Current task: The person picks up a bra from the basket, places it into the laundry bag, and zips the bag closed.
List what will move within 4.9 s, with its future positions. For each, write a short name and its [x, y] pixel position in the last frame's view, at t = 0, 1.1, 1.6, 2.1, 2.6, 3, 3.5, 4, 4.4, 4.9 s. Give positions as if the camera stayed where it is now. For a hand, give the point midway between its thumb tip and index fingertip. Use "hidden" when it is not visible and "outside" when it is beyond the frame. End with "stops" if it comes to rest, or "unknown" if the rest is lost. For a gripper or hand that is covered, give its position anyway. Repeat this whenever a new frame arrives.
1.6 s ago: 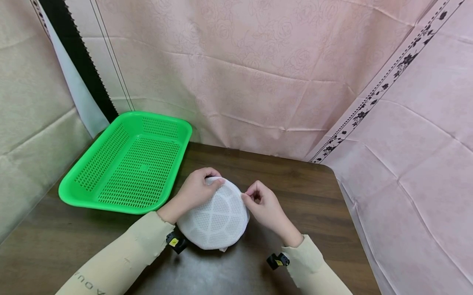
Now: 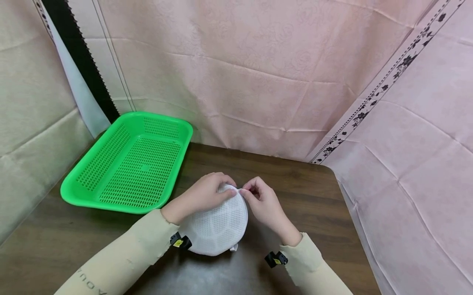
white mesh laundry bag: [215, 220] [213, 219] [212, 217] [210, 215] [209, 213] stops
left hand: [234, 190] [228, 186] [226, 184] [224, 181] [221, 179] [220, 179] [218, 176] [215, 174] [214, 174] [208, 174]

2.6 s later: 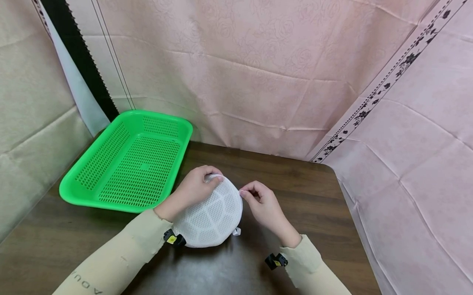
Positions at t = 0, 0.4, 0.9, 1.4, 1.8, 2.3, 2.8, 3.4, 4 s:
white mesh laundry bag: [209, 213] [209, 213] [208, 211] [207, 209] [209, 210] [209, 209] [210, 206] [210, 205] [213, 202]
left hand: [220, 178] [220, 178] [217, 176] [214, 173] [214, 173] [208, 173] [201, 170] [197, 169] [197, 168]
right hand: [239, 193] [239, 193] [239, 194] [240, 194] [243, 195] [244, 193] [244, 191] [246, 193] [249, 193]

